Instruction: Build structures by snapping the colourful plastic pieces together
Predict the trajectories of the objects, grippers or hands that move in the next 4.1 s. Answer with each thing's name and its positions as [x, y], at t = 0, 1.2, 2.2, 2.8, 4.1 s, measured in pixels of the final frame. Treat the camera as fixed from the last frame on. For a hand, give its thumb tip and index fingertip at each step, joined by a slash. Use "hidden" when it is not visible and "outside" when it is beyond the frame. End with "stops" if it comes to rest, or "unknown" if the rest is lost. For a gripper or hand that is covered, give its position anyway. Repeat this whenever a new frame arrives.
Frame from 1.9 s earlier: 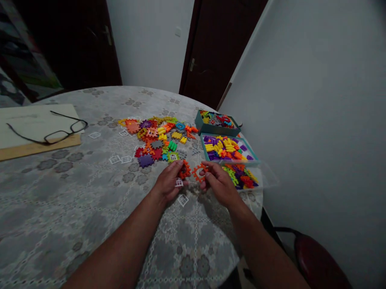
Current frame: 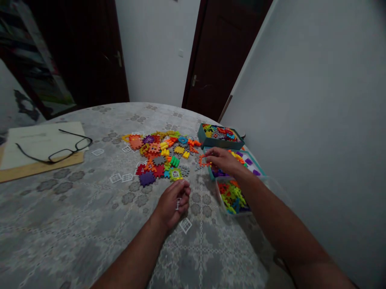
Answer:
white window insert: [179, 205] [166, 202] hidden hidden [111, 201]
purple square frame piece: hidden [184, 195] [178, 203] [182, 203] hidden
bunch of colourful plastic pieces: [159, 173] [159, 173] [159, 173] [161, 171] [168, 179]
left hand: [186, 181]/[187, 186] [169, 177]/[172, 180] [137, 189]/[129, 188] [159, 166]/[144, 162] [166, 174]/[159, 166]
right hand: [206, 159]/[205, 156] [185, 202]/[189, 180] [176, 215]/[175, 197] [180, 205]/[181, 187] [174, 177]/[172, 174]

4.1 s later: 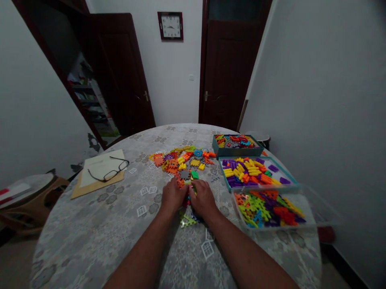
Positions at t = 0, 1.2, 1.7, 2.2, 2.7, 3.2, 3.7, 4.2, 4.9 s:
blue gear piece: hidden [194, 201] [193, 198] [193, 197] [192, 197] [192, 196] [192, 195] [192, 195] [185, 191]
left hand: [185, 185]/[178, 178] [190, 187]/[189, 184] [192, 182]/[188, 180] [195, 184]/[188, 178] [195, 184]/[187, 178] [194, 186]/[189, 180] [196, 186]/[191, 179] [193, 185]/[188, 179] [186, 182]/[181, 177]
right hand: [191, 188]/[189, 185] [196, 183]/[190, 183] [199, 180]/[190, 184] [202, 176]/[193, 183] [203, 176]/[195, 182] [200, 178]/[196, 179] [201, 177]/[196, 179] [203, 177]/[198, 179] [199, 180]/[200, 179]

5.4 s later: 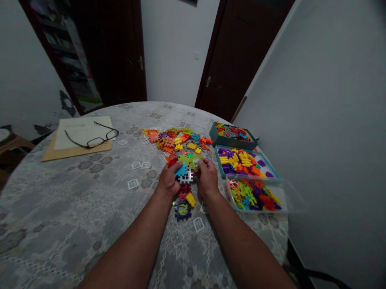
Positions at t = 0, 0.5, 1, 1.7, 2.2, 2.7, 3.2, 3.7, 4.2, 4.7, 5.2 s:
lime square piece with window: [196, 163] [206, 161] [227, 133] hidden hidden hidden hidden hidden hidden hidden hidden
blue gear piece: [182, 170] [181, 170] [182, 171] [184, 171] [183, 170] [185, 168] [189, 164] [199, 161] [227, 129] [223, 130] [219, 132]
right hand: [199, 161]/[201, 159] [209, 162]/[209, 162] [226, 138]/[225, 130] [188, 176]/[188, 163] [184, 177]/[187, 164] [189, 171]/[193, 168] [193, 169]/[197, 172] [203, 161]/[207, 161] [227, 133]/[226, 128] [223, 136]/[220, 133] [192, 175]/[194, 175]

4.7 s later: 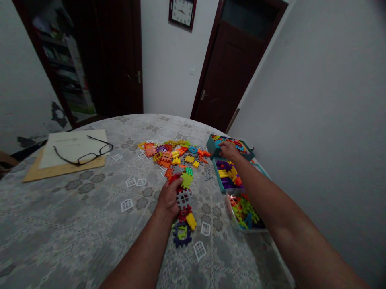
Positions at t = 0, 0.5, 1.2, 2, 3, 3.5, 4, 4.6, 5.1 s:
grey square piece with window: [184, 198] [184, 199] [224, 151] hidden hidden hidden hidden hidden hidden
lime green gear piece: [186, 181] [187, 180] [188, 180] [190, 181] [228, 143] [226, 146] [224, 143] [226, 146] [226, 146]
red branched piece: hidden hidden hidden hidden [192, 185] [192, 184] [193, 184] [232, 189] hidden
red square piece: hidden hidden hidden hidden [180, 180] [179, 181] [180, 181] [183, 185] [188, 187]
left hand: [184, 179]/[180, 174] [185, 180]/[181, 174] [185, 179]/[181, 174] [189, 180]/[184, 174] [190, 184]/[185, 175] [190, 185]/[185, 175] [190, 185]/[185, 175] [177, 173]/[188, 174] [184, 175]/[190, 177]
right hand: [222, 149]/[218, 146] [193, 193]/[195, 191] [227, 155]/[225, 149] [206, 170]/[204, 166] [232, 146]/[231, 140] [232, 146]/[227, 142] [222, 148]/[219, 147] [238, 185]/[233, 184] [252, 202]/[246, 196]

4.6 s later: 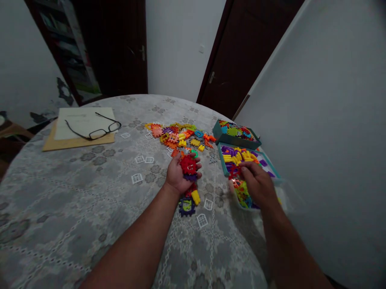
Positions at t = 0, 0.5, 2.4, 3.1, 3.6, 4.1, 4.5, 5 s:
bunch of colourful plastic pieces: [189, 168] [192, 169] [194, 169] [198, 171] [199, 170] [200, 172] stops
red square piece: [189, 165] [193, 166] [248, 141] hidden hidden hidden hidden hidden
orange branched piece: hidden hidden [197, 166] [204, 168] [204, 173] [257, 189] hidden hidden
red gear piece: hidden hidden hidden hidden [199, 167] [203, 169] [205, 168] [209, 171]
left hand: [183, 153]/[194, 155] [190, 156]/[195, 158] [198, 163]/[197, 160] [205, 166]/[201, 162] [209, 169]/[204, 164] [204, 170]/[200, 162] [205, 169]/[200, 164] [208, 169]/[203, 167]
right hand: [242, 168]/[237, 167] [253, 184]/[248, 179] [248, 134]/[250, 132] [207, 170]/[206, 159] [209, 169]/[207, 167] [265, 185]/[259, 182] [244, 185]/[237, 179] [217, 173]/[212, 173]

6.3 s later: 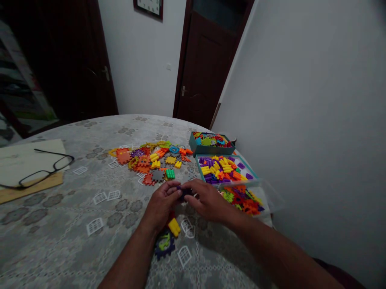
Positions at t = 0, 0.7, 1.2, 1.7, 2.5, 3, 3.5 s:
purple square frame piece: [165, 244] [165, 244] [165, 244] [165, 244] [165, 244] [169, 248] [183, 219]
solid purple square piece: [186, 193] [207, 132] hidden hidden hidden hidden hidden
yellow ridged block: [174, 227] [174, 227] [174, 227] [176, 228] [222, 168] hidden hidden
left hand: [185, 192]/[180, 185] [156, 181]/[153, 182] [137, 185]/[136, 184] [139, 184]/[139, 184] [141, 184]/[140, 183] [153, 185]/[152, 182] [167, 261]/[171, 242]
right hand: [188, 195]/[181, 189] [208, 136]/[206, 133] unknown

